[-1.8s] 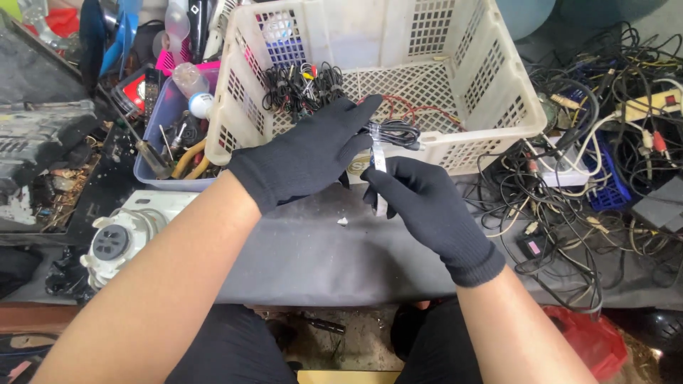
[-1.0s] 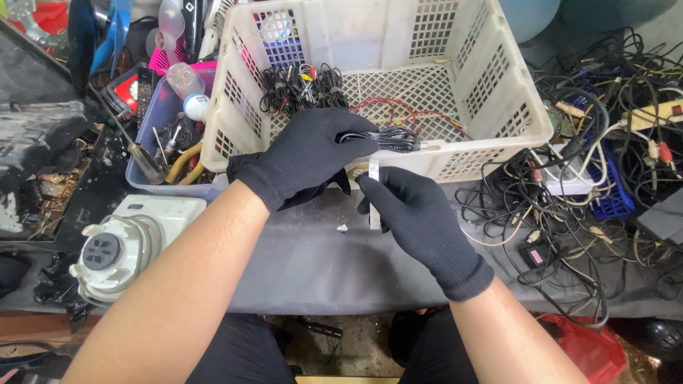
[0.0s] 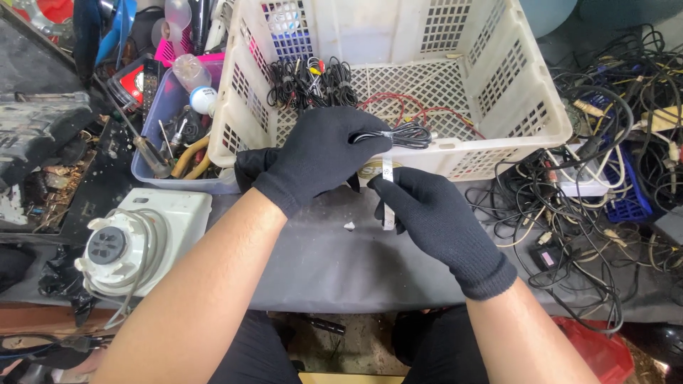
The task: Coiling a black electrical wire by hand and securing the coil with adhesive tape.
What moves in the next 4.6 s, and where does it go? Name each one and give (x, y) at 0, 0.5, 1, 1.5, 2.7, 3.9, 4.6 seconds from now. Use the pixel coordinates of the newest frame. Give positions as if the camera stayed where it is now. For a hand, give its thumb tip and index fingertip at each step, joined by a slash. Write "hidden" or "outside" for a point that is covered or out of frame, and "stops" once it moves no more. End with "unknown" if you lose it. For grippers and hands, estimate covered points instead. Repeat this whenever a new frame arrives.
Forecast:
yellow utility knife: hidden hidden hidden hidden (427, 210) (427, 168) (423, 168)
left hand: (386, 136)/(389, 123) (387, 136)/(388, 125) (386, 142)/(387, 136) (389, 143)/(389, 135) (391, 140)/(392, 133) (390, 143)/(391, 138) (390, 139)/(389, 138)
right hand: (378, 176)/(377, 194) (377, 174)/(374, 195) (374, 175)/(376, 192) (380, 175)/(378, 195) (427, 219)/(426, 198) (426, 170)/(423, 161) (420, 169)/(423, 159)

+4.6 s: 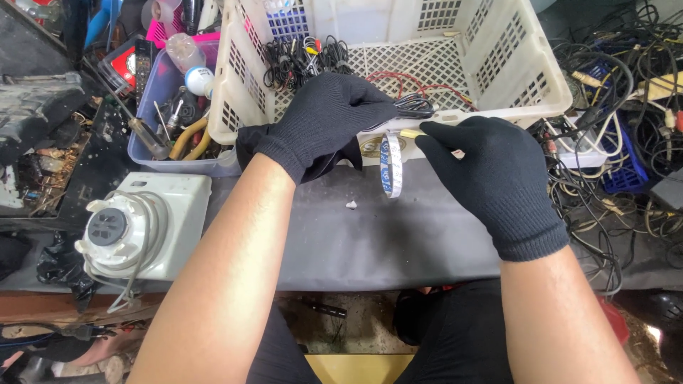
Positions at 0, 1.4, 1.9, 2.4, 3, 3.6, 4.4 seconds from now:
left hand: (393, 108)/(392, 108) (392, 109)/(391, 106) (392, 112)/(392, 109) (392, 112)/(392, 109) (391, 119)/(393, 108) stops

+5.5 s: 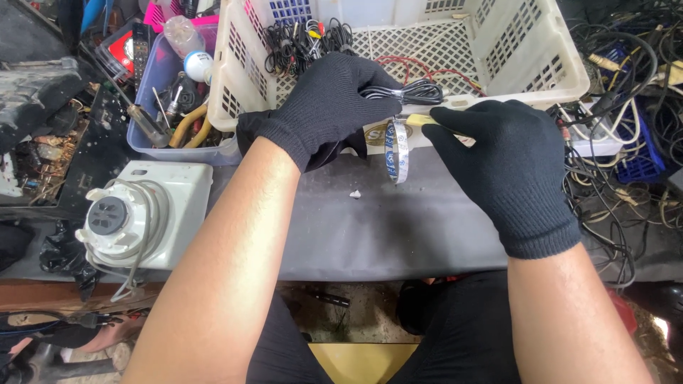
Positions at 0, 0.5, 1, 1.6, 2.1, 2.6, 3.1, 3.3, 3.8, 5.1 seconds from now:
coiled black wire: (406, 92) (406, 92) (406, 91) (406, 92) (406, 92) (407, 91) (405, 92) (406, 91) (404, 60) (334, 181)
roll of adhesive tape: (396, 150) (395, 150) (396, 149) (396, 150) (397, 149) (421, 149) stops
yellow utility knife: (432, 123) (432, 123) (433, 123) (434, 122) (437, 121) (445, 121) (438, 183) (427, 203) (417, 216) (417, 216)
left hand: (396, 106)/(398, 91) (396, 106)/(399, 89) (397, 105)/(397, 89) (394, 106)/(399, 92) (395, 106)/(398, 91) (395, 105)/(398, 90) (391, 102)/(399, 89) (393, 103)/(400, 88) (389, 76)/(392, 70) (331, 193)/(337, 158)
right hand: (431, 123)/(436, 113) (429, 125)/(436, 114) (430, 123)/(437, 112) (433, 124)/(440, 111) (436, 125)/(447, 111) (444, 125)/(455, 111) (437, 187)/(433, 182) (435, 197)/(424, 196) (431, 165)/(419, 156) (347, 179)/(336, 170)

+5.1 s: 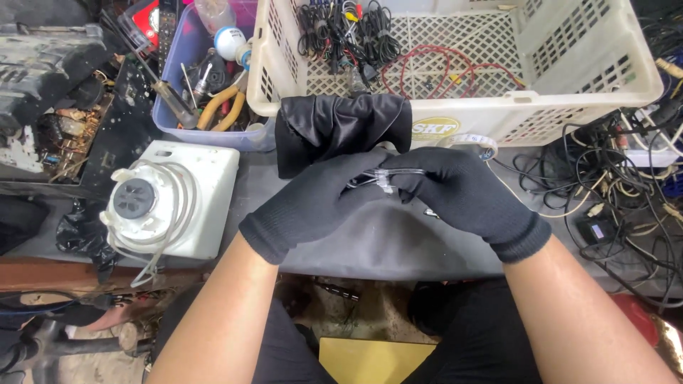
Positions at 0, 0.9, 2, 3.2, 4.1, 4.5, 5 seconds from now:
coiled black wire: (384, 178) (394, 194) (381, 179) (383, 174) (385, 172) (436, 103) outside
left hand: (382, 191)/(387, 153) (403, 189)/(413, 155) (405, 180)/(413, 150) (374, 153)/(372, 168) (375, 169)/(385, 145) (241, 95)/(312, 72) (240, 82)/(300, 62)
right hand: (399, 177)/(386, 166) (401, 187)/(395, 178) (391, 188)/(382, 169) (384, 176)/(378, 153) (388, 184)/(384, 152) (428, 119)/(438, 95) outside

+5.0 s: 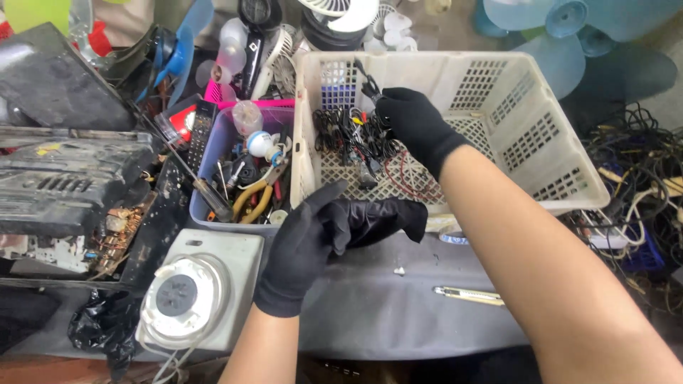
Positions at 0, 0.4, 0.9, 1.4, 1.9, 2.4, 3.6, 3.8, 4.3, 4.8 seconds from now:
coiled black wire: (371, 94) (352, 125) hidden hidden hidden hidden hidden hidden hidden hidden
roll of adhesive tape: (457, 236) (457, 236) (457, 236) (457, 236) (457, 236) (475, 247) (498, 265) (497, 266) (489, 263) (487, 263)
left hand: (304, 203)/(344, 182) (357, 248)/(389, 232) (386, 236)/(402, 211) (455, 261)/(463, 242) (448, 256)/(444, 227) (466, 250)/(470, 231) (486, 269)/(496, 246) (484, 263)/(494, 250) (486, 268)/(492, 259) (485, 266)/(486, 251)
right hand: (373, 107)/(378, 96) (347, 136)/(355, 127) (408, 121)/(407, 114) (490, 216)/(487, 222) (484, 251)/(491, 225) (484, 259)/(487, 244) (508, 282)/(500, 263) (502, 285)/(493, 267) (504, 270)/(491, 267) (501, 271)/(484, 267)

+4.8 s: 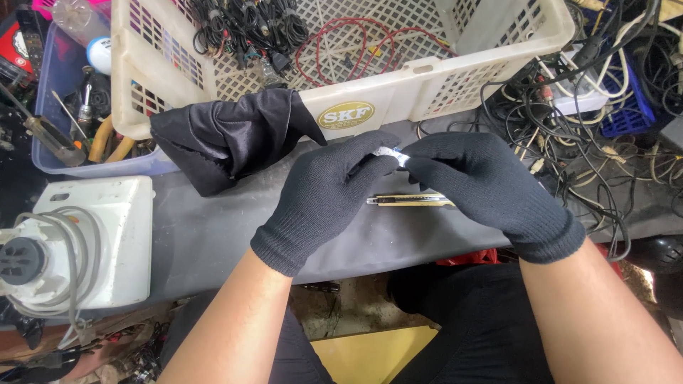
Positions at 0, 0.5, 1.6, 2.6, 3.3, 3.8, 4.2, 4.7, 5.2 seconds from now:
roll of adhesive tape: (397, 156) (397, 156) (399, 159) (397, 162) (396, 162) (392, 160) (404, 155) (404, 172) (399, 169)
left hand: (387, 160)/(390, 139) (388, 158)/(391, 139) (390, 162)/(394, 145) (394, 162)/(397, 155) (392, 161)/(396, 159) (390, 162)/(395, 159) (391, 166)/(393, 168) (391, 182)/(361, 207) (393, 186)/(382, 204)
right hand: (411, 163)/(394, 161) (415, 165)/(397, 162) (415, 164)/(400, 168) (409, 170)/(399, 173) (406, 167)/(394, 168) (408, 160)/(396, 176) (420, 172)/(402, 152) (414, 191)/(396, 170) (408, 192)/(393, 176)

